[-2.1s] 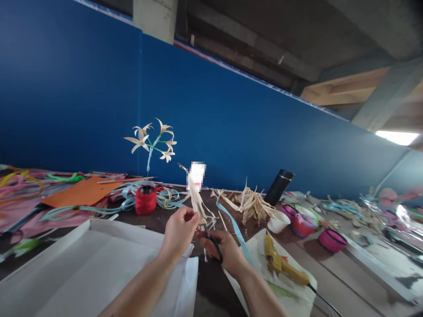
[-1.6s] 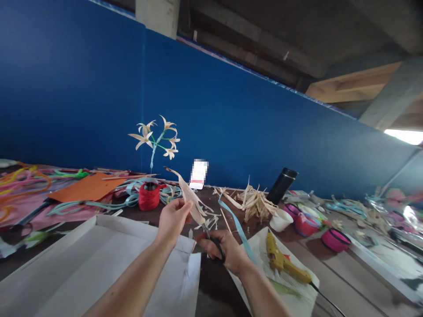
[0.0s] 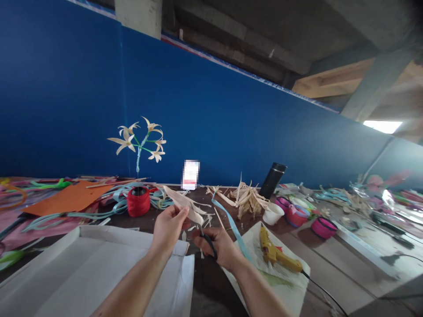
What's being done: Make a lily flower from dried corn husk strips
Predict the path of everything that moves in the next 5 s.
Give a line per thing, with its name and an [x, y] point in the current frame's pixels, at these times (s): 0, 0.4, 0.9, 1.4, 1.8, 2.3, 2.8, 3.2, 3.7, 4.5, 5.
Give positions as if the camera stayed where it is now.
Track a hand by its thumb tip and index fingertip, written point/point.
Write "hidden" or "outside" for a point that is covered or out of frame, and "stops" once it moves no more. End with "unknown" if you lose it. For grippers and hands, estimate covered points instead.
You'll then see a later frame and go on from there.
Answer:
left hand: [191, 207]/[189, 213] [191, 207]/[190, 211] [192, 207]/[189, 213] [193, 208]/[190, 213] [193, 208]/[191, 213] [192, 208]/[190, 212] [192, 206]/[189, 210] [184, 204]/[183, 204] [185, 207]/[184, 212] [189, 213]/[188, 215] [189, 212]/[188, 214]
right hand: [194, 242]/[190, 239] [193, 243]/[190, 239] [193, 241]/[190, 238] [194, 241]/[190, 236] [193, 242]/[191, 238] [193, 244]/[190, 240] [195, 240]/[190, 238] [200, 240]/[195, 237] [197, 253]/[193, 243] [199, 244]/[194, 239] [199, 244]/[194, 241]

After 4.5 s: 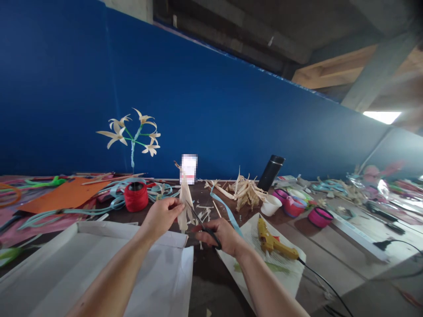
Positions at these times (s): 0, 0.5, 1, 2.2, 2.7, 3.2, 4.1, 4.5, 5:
large dried corn husk: [185, 198] [185, 198] [185, 198] [189, 200] [189, 199] [176, 193] [189, 201] stops
left hand: [187, 206]/[186, 209] [186, 205]/[186, 208] [185, 205]/[185, 209] [189, 208]/[188, 213] [189, 207]/[189, 212] [177, 200]/[177, 204] [193, 207]/[192, 209] stops
right hand: [197, 236]/[193, 232] [197, 236]/[192, 233] [197, 237]/[192, 235] [196, 235]/[194, 236] [196, 234]/[193, 235] [197, 237]/[193, 239] [197, 233]/[201, 241] [196, 233]/[202, 240] [196, 231]/[200, 237]

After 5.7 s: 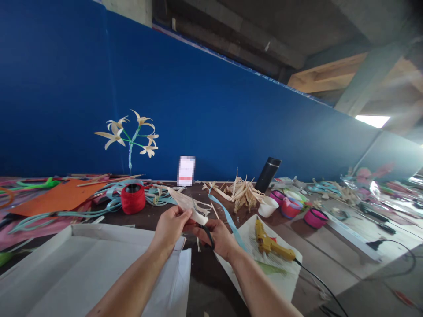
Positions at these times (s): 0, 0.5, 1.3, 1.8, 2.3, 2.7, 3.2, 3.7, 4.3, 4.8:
large dried corn husk: [186, 203] [180, 201] [185, 211] [162, 204] [174, 199] [183, 195] stops
black-handled scissors: [204, 229] [218, 213] [213, 218] [214, 214] [217, 212] [218, 212] [211, 216] stops
small corn husk petal: hidden hidden hidden [199, 216] [202, 211] [202, 211] [191, 214] [193, 212] [196, 213] [189, 210]
left hand: [194, 210]/[193, 212] [186, 205]/[184, 209] [194, 209]/[192, 210] [170, 201]/[166, 206] unknown
right hand: [193, 233]/[197, 240] [205, 216]/[208, 209] [201, 224]/[203, 214] [202, 219]/[204, 211] [207, 215]/[209, 208] [208, 213]/[211, 207] [199, 220]/[202, 213] stops

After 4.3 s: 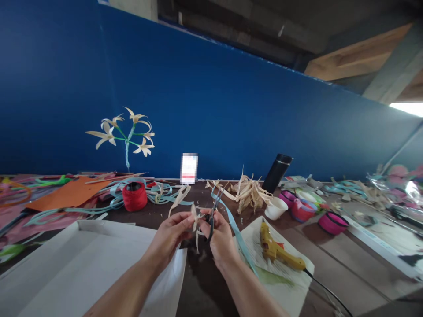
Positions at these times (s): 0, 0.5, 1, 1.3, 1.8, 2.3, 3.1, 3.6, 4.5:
black-handled scissors: [211, 219] [210, 220] [199, 229] [193, 243] [193, 236] [194, 238] [194, 237] [194, 237] [186, 251]
small corn husk petal: [194, 214] [186, 211] [181, 209] [176, 205] [178, 205] [177, 204] [177, 204] [177, 205] [174, 185]
left hand: [195, 217]/[196, 216] [189, 215]/[188, 216] [184, 212]/[183, 214] [179, 208]/[177, 210] [180, 208]/[180, 210] [182, 208]/[181, 210] [180, 208]/[179, 210] [181, 208]/[180, 210] [174, 188]/[175, 190]
right hand: [200, 220]/[204, 213] [198, 222]/[201, 214] [188, 230]/[184, 225] [180, 244]/[177, 239] [182, 238]/[179, 237] [183, 239]/[179, 241] [181, 240]/[178, 240] [183, 240]/[179, 241] [197, 271]/[197, 244]

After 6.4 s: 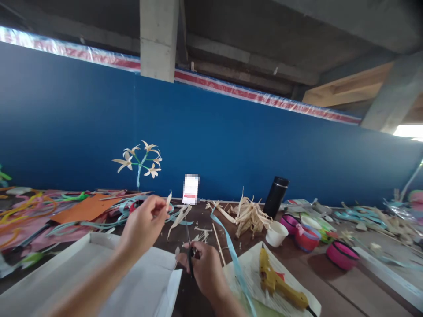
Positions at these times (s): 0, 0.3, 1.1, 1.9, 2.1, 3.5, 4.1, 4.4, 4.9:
black-handled scissors: hidden [190, 252] [188, 238] [323, 303] [320, 302] [292, 285] stops
small corn husk petal: [169, 201] [181, 236] [176, 237] [177, 242] [176, 241] [177, 238] [176, 237] [178, 238] [179, 239]
yellow hot glue gun: [274, 281] [274, 281] [274, 281] [274, 281] [274, 281] [271, 276] [270, 280] [269, 288] [269, 288]
thin wooden stick: [218, 243] [218, 243] [218, 243] [218, 243] [218, 243] [218, 243] [218, 243] [218, 243] [212, 234]
left hand: [170, 207]/[169, 208] [180, 241]/[179, 246] [174, 244]/[174, 245] [175, 249]/[173, 246] [175, 249]/[173, 246] [174, 246]/[176, 244] [172, 245]/[173, 243] [174, 245]/[174, 245] [176, 246]/[176, 247]

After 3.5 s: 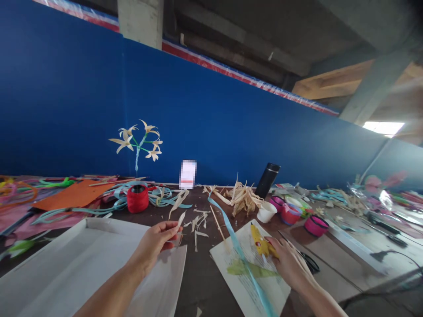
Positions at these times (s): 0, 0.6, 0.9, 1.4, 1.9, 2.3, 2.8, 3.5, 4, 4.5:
small corn husk petal: [181, 219] [179, 219] [181, 220] [183, 220] [183, 219] [187, 226] [185, 227] [185, 223] [184, 223] [183, 227]
yellow hot glue gun: [263, 246] [262, 249] [265, 254] stops
thin wooden stick: [217, 223] [217, 223] [217, 223] [215, 214] [178, 213] [176, 221] [176, 220] [177, 221] [194, 206] [178, 217]
left hand: [179, 226]/[179, 225] [177, 225]/[176, 224] [179, 226]/[178, 226] [181, 226]/[180, 227] [181, 226]/[180, 227] [186, 230]/[184, 235] [185, 230]/[183, 235] [183, 228]/[181, 234] stops
right hand: [278, 257]/[266, 239] [283, 261]/[265, 238] [267, 237]/[260, 222] [223, 230]/[221, 227] [191, 227]/[184, 234] [185, 231]/[178, 231] [186, 231]/[177, 232] [187, 232]/[182, 224] [203, 218]/[203, 206] [194, 229]/[187, 221]

